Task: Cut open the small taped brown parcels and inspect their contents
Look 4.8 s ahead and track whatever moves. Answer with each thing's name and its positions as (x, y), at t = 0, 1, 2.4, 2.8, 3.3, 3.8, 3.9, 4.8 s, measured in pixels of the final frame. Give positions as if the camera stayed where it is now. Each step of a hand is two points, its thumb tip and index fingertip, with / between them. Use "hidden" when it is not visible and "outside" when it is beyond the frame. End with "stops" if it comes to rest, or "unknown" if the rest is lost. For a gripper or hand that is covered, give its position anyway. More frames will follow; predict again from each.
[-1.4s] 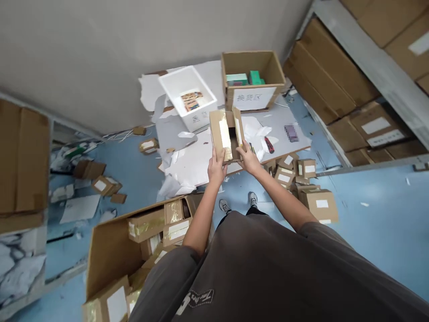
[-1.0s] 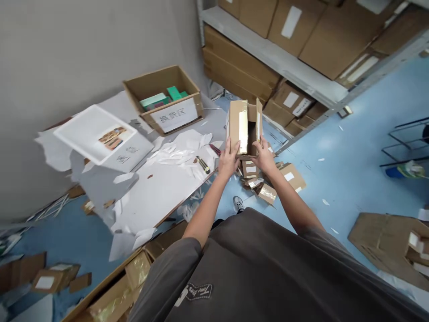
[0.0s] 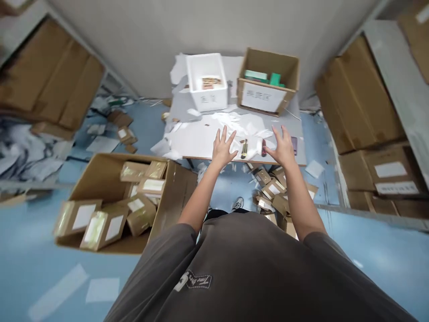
small taped brown parcel: hidden (72, 240) (100, 188) (185, 145) (206, 137) (201, 134) stops
left hand: (236, 153)/(234, 130) (86, 240)/(50, 246) (106, 202)/(81, 186) (179, 154)/(177, 136) (203, 146)/(199, 131) (200, 148)/(199, 136) (201, 152)/(201, 139) (198, 139)/(199, 131)
right hand: (263, 148)/(271, 125) (79, 218)/(35, 217) (123, 192)/(88, 183) (194, 153)/(183, 138) (214, 145)/(207, 131) (208, 153)/(203, 141) (208, 151)/(203, 140) (207, 139)/(206, 129)

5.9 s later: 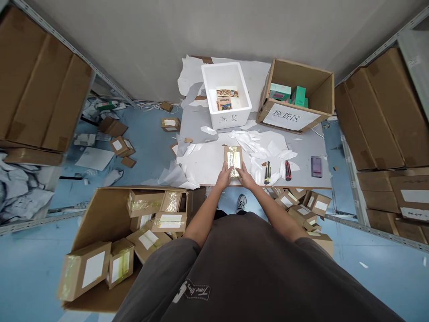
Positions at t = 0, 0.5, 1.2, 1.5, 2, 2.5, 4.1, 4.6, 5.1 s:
yellow and black utility knife: (267, 173) (267, 173) (267, 173) (267, 173) (267, 173) (267, 172) (232, 155) (233, 157) (241, 164)
left hand: (232, 179)/(234, 167) (226, 157)/(225, 148) (221, 161)/(221, 152) (228, 170)/(228, 156) (228, 180)/(226, 159) (235, 175)/(227, 156) (235, 167)/(228, 151) stops
right hand: (240, 180)/(235, 169) (240, 160)/(235, 151) (237, 162)/(233, 154) (238, 162)/(235, 152) (270, 164)/(272, 154) (266, 171)/(268, 170) (233, 163)/(234, 157) (232, 168)/(235, 161) unknown

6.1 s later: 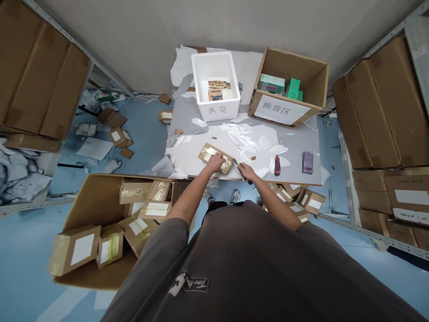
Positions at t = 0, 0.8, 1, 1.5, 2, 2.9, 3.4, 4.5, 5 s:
yellow and black utility knife: (243, 172) (239, 172) (239, 173) (246, 175) (242, 166) (243, 161) (242, 161) (232, 154) (229, 167)
left hand: (222, 172)/(225, 163) (222, 174)/(225, 161) (222, 174)/(225, 160) (226, 167)/(224, 154) (225, 164)/(224, 154) (225, 163)/(224, 156) (224, 163)/(223, 157) (208, 164)/(203, 156) (208, 168)/(215, 167)
right hand: (238, 164)/(238, 169) (233, 166)/(234, 171) (233, 168)/(233, 174) (241, 169)/(242, 177) (238, 168)/(238, 166) (238, 165)/(238, 162) (238, 164)/(238, 162) (222, 150)/(229, 150) (219, 166)/(228, 165)

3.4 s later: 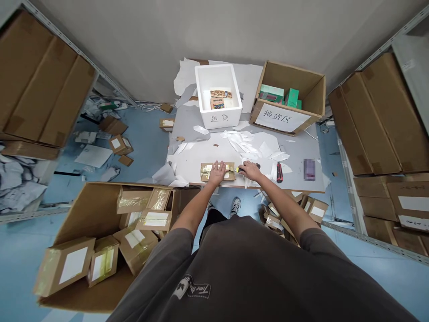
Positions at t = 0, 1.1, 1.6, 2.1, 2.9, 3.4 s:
small taped brown parcel: (217, 172) (215, 167) (216, 163) (211, 166) stops
yellow and black utility knife: (245, 168) (234, 161) (232, 175) (235, 161) (239, 177) (241, 180)
left hand: (227, 170)/(226, 164) (210, 171)/(205, 164) (210, 176)/(218, 175) (221, 177)/(220, 168) (220, 179)/(221, 165) (220, 169)/(220, 159)
right hand: (241, 172)/(241, 170) (225, 158)/(231, 157) (222, 174)/(231, 172) (229, 156)/(233, 159) (227, 172)/(232, 174) (232, 174)/(237, 180)

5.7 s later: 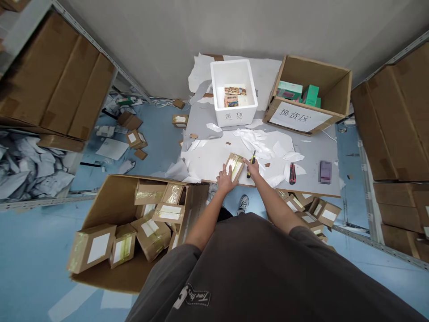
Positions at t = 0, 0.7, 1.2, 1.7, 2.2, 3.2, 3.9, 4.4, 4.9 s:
small taped brown parcel: (234, 168) (235, 164) (228, 162) (230, 162) (229, 161) (231, 160) (229, 160) (229, 166) (228, 166)
yellow and black utility knife: (252, 162) (250, 173) (245, 168) (233, 156) (232, 156) (253, 181) (256, 182) (252, 179) (251, 177)
left hand: (238, 182)/(230, 166) (229, 169)/(230, 168) (221, 168)/(214, 162) (229, 169)/(221, 150) (232, 167)/(221, 150) (230, 167)/(220, 150) (231, 174)/(237, 168) (234, 177)/(239, 170) (233, 177)/(238, 170)
right hand: (243, 160)/(250, 162) (243, 170)/(246, 170) (239, 164)/(238, 165) (228, 154)/(230, 157) (228, 155)/(231, 156) (240, 177)/(241, 176) (251, 174)/(251, 177) (250, 175)/(248, 178) (248, 174)/(247, 178)

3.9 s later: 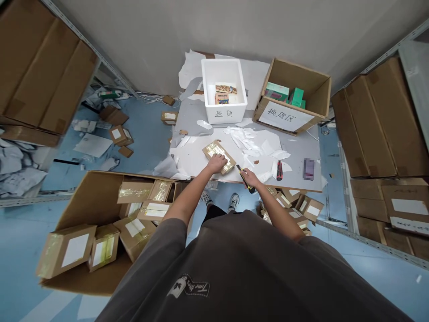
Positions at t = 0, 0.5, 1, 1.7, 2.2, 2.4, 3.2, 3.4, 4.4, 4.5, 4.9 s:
small taped brown parcel: (219, 157) (219, 162) (218, 163) (218, 163) (218, 164) (219, 163) (218, 161) (218, 163) (219, 164) stops
yellow and black utility knife: (245, 178) (241, 175) (240, 173) (239, 173) (239, 178) (239, 183) (243, 175) (243, 174) (243, 169) (244, 170) (258, 171)
left hand: (221, 170)/(227, 164) (224, 173)/(229, 166) (223, 174)/(228, 166) (221, 175)/(229, 164) (222, 175)/(228, 160) (222, 176)/(228, 160) (226, 167)/(229, 156) stops
right hand: (241, 170)/(240, 174) (239, 172)/(238, 175) (238, 170)/(237, 175) (236, 170)/(235, 174) (235, 170)/(234, 175) (232, 173)/(232, 178) (241, 175)/(240, 175) (239, 174)/(239, 172) (241, 172)/(241, 169) (241, 172)/(241, 169) (253, 171)/(254, 169)

